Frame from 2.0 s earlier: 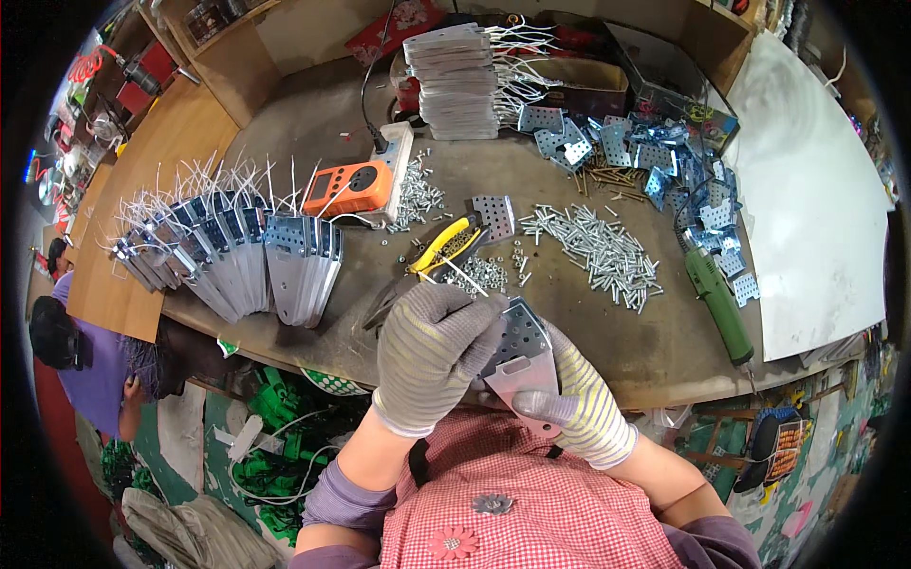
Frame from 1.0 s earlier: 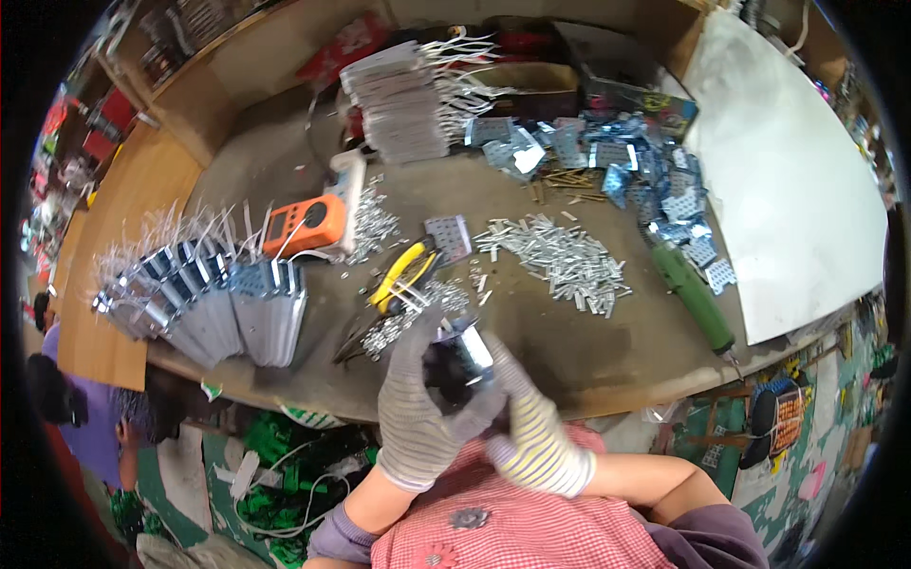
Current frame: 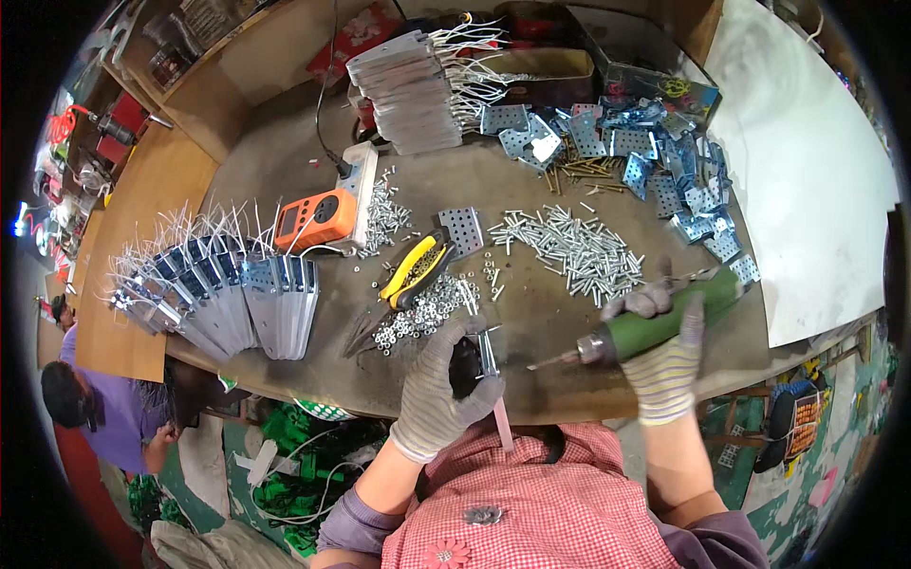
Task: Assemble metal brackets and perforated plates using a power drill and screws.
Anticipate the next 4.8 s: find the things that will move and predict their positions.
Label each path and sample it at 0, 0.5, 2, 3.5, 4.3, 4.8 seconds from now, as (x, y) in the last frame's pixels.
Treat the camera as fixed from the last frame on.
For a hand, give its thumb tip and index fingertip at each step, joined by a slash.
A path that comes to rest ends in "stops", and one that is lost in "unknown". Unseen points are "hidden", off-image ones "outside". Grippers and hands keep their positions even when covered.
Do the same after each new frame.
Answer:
green electric screwdriver: (658, 321) (631, 329) (629, 328) stops
left hand: (501, 384)/(473, 320) (509, 389)/(475, 320) (451, 372)/(446, 369) (472, 380)/(464, 375) (486, 375)/(480, 381) (495, 374)/(484, 368)
right hand: (700, 295)/(670, 267) (668, 301)/(653, 279) (670, 298)/(648, 275) (666, 296)/(650, 297) (667, 299)/(648, 278) (664, 299)/(648, 303)

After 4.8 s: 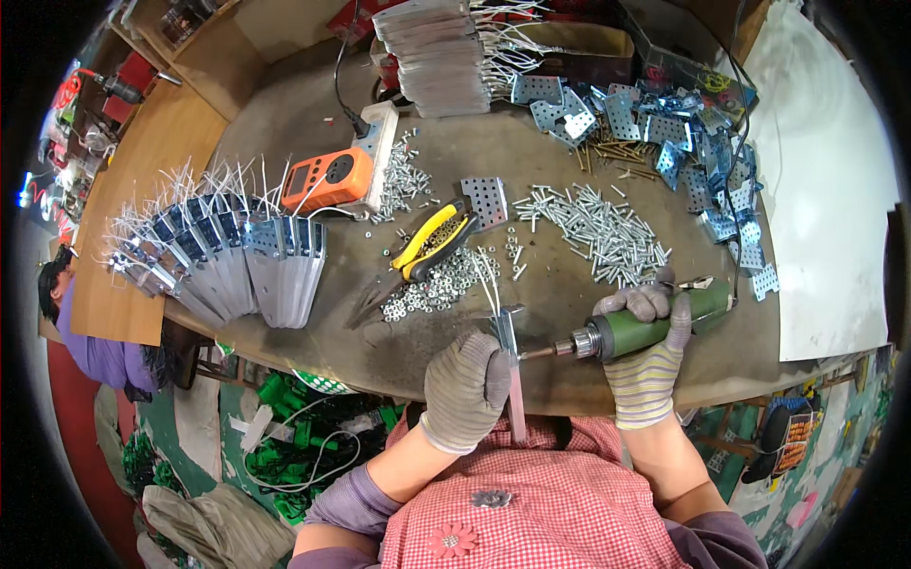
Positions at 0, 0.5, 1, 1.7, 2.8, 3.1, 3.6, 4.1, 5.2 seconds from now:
metal plate assembly with perforated bracket and white wires: (512, 370) (509, 369) (503, 369) (514, 387) (510, 389) (509, 389) (507, 371) stops
green electric screwdriver: (649, 321) (648, 322) (644, 321) (646, 319) (664, 305) (653, 327) stops
yellow-handled pliers: (419, 255) (419, 255) (358, 200) (449, 355) (445, 348) (435, 344) (425, 323) (416, 307) (428, 212)
left hand: (507, 358)/(496, 351) (475, 344)/(470, 341) (378, 242)/(382, 220) (524, 346)/(536, 296) (518, 335)/(539, 305) (527, 332)/(512, 292) (514, 325)/(487, 273) (503, 319)/(474, 228) (439, 243)/(428, 208)
right hand: (689, 297)/(672, 299) (691, 295)/(668, 294) (688, 296)/(665, 267) (686, 294)/(664, 272) (734, 308)/(691, 266) (709, 300)/(682, 295) (703, 297)/(685, 296) (704, 294)/(682, 266) (706, 293)/(683, 273)

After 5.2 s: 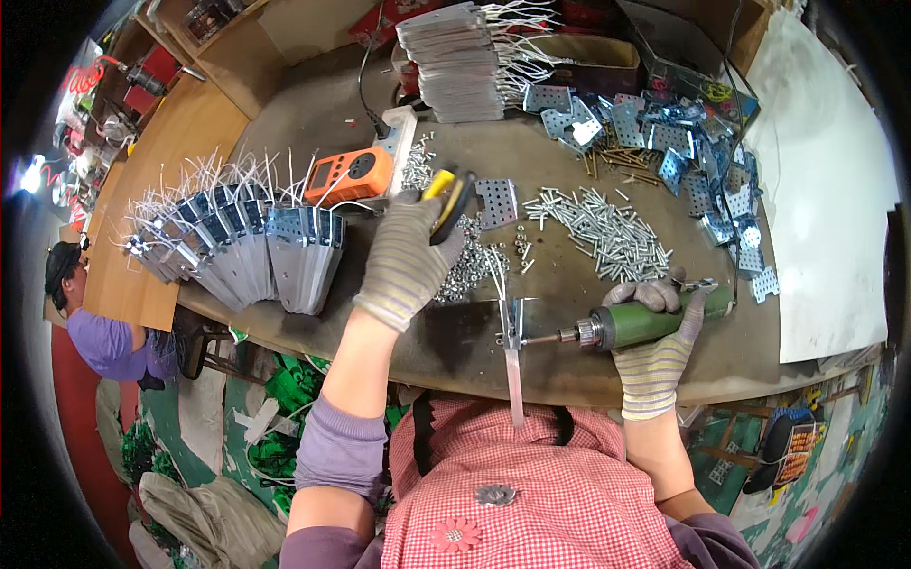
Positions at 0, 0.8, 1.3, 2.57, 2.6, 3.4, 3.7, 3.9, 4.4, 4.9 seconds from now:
yellow-handled pliers: (446, 206) (444, 234) (444, 234) (444, 234) (444, 234) (444, 234) (465, 219) (416, 169) (446, 285) (433, 285)
left hand: (455, 237)/(446, 204) (437, 317)/(443, 304) (492, 349)/(488, 338) (504, 343)/(497, 339) (506, 341)/(499, 339) (509, 337)/(500, 334) (461, 241)/(447, 222) (427, 207)/(420, 191) (521, 313)/(496, 207) (522, 295)/(526, 272)
right hand: (706, 290)/(684, 272) (708, 292)/(686, 269) (717, 295)/(685, 265) (709, 295)/(685, 281) (709, 294)/(685, 280) (701, 291)/(678, 265) (704, 291)/(676, 259) (698, 292)/(672, 263) (696, 292)/(672, 269) (688, 291)/(667, 279)

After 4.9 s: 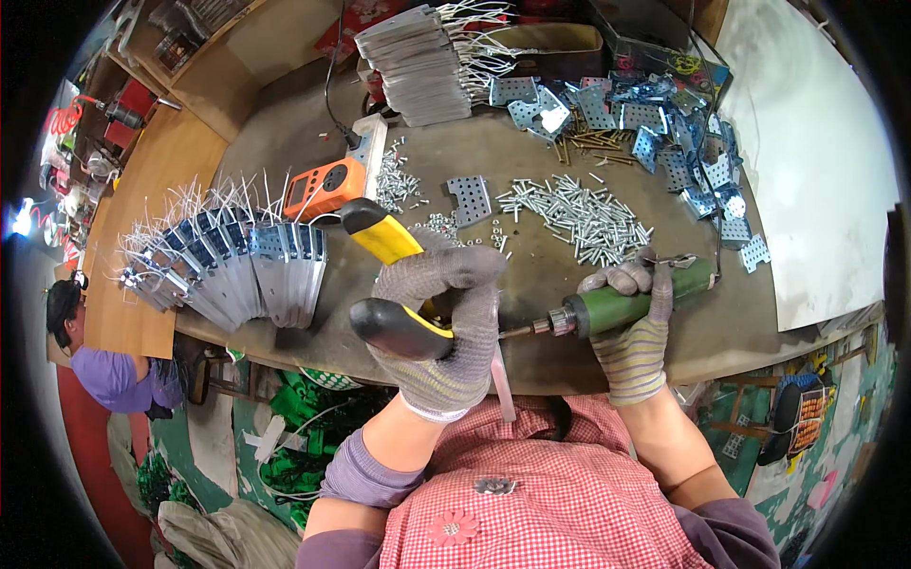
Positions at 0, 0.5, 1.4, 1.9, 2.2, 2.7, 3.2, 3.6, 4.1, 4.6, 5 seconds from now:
metal plate assembly with perforated bracket and white wires: (500, 363) (493, 351) (508, 342) (521, 336) (520, 334) (514, 334) stops
green electric screwdriver: (631, 300) (633, 296) (654, 305) (662, 308) (660, 309) (658, 310) (652, 309) stops
yellow-handled pliers: (403, 284) (469, 183) (449, 217) stops
left hand: (490, 286)/(491, 263) (479, 202)/(465, 181) (498, 399)/(484, 339) (514, 395)/(513, 328) (439, 320)/(440, 293) (456, 329)/(456, 317) (496, 351)/(487, 341) (493, 354)/(487, 341) (493, 353)/(482, 346) (499, 346)/(489, 347) (509, 341)/(497, 345)
right hand: (670, 268)/(648, 258) (686, 267)/(648, 241) (709, 280)/(680, 255) (715, 285)/(692, 263) (714, 283)/(688, 261) (710, 283)/(686, 259) (706, 281)/(682, 266) (705, 281)/(678, 259) (703, 279)/(676, 262) stops

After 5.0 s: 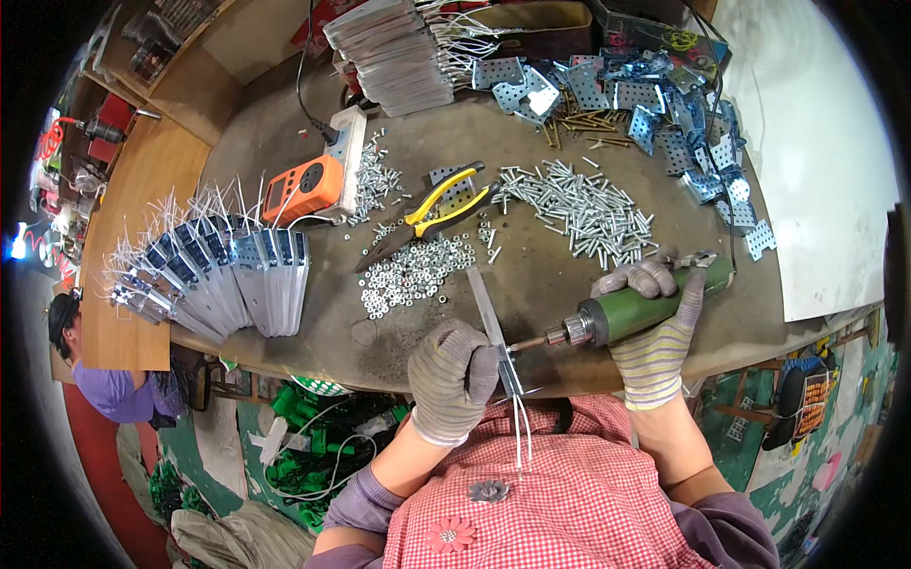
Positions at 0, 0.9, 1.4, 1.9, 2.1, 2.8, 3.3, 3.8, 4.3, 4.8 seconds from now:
metal plate assembly with perforated bracket and white wires: (497, 339) (496, 305) (502, 329) (482, 335) (478, 333) (480, 333) (477, 328) (481, 330) (480, 324) (300, 293)
green electric screwdriver: (649, 303) (654, 295) (647, 292) (664, 276) (651, 282) (638, 295) (646, 280) (635, 295) (634, 288) (732, 262)
left hand: (500, 345)/(487, 350) (475, 335)/(478, 310) (478, 336)/(489, 326) (470, 336)/(473, 338) (472, 338)/(472, 341) (483, 334)/(473, 342) (474, 328)/(455, 329) (480, 336)/(473, 334) (478, 335)/(469, 328) (312, 295)/(311, 281)
right hand: (703, 268)/(677, 257) (700, 266)/(667, 236) (695, 265)/(660, 234) (732, 270)/(677, 222) (725, 270)/(672, 224) (702, 269)/(663, 248) (729, 276)/(659, 216) (683, 266)/(661, 249) (688, 256)/(652, 231) (756, 263)/(733, 226)

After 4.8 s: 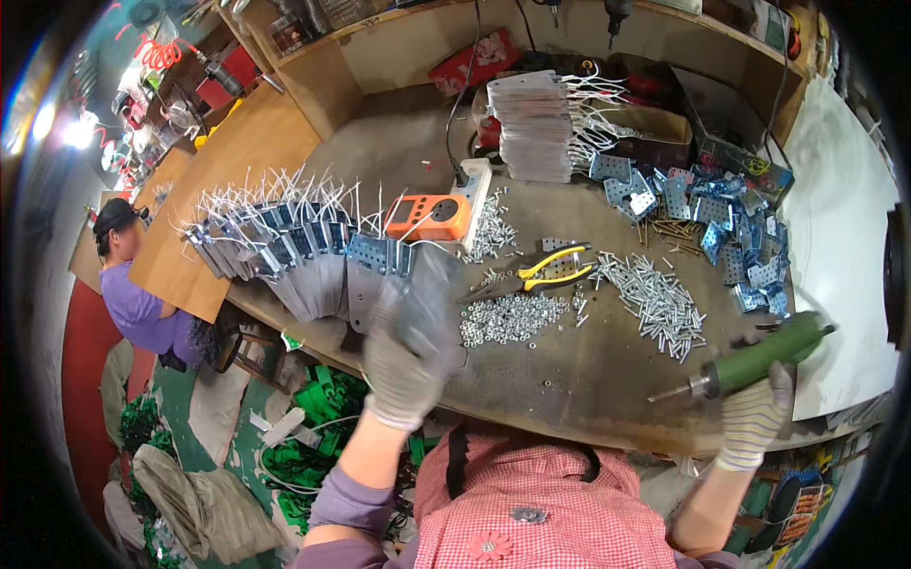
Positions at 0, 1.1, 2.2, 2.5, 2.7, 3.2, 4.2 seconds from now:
metal plate assembly with perforated bracket and white wires: (427, 302) (397, 288) stops
tapered metal plate with white wires: hidden hidden (541, 85) (564, 290) (548, 378) (575, 420) (517, 419)
blue perforated bracket: (713, 242) (713, 242) (713, 242) (713, 242) (685, 278) (579, 383) (521, 376)
left hand: (438, 306)/(435, 295) (531, 372)/(507, 319) (535, 77)/(525, 68) (589, 304)/(574, 279) (532, 355)/(564, 349) (568, 417)/(597, 386) (501, 385)/(538, 385)
right hand: (776, 362)/(765, 331) (562, 393)/(559, 375) unknown

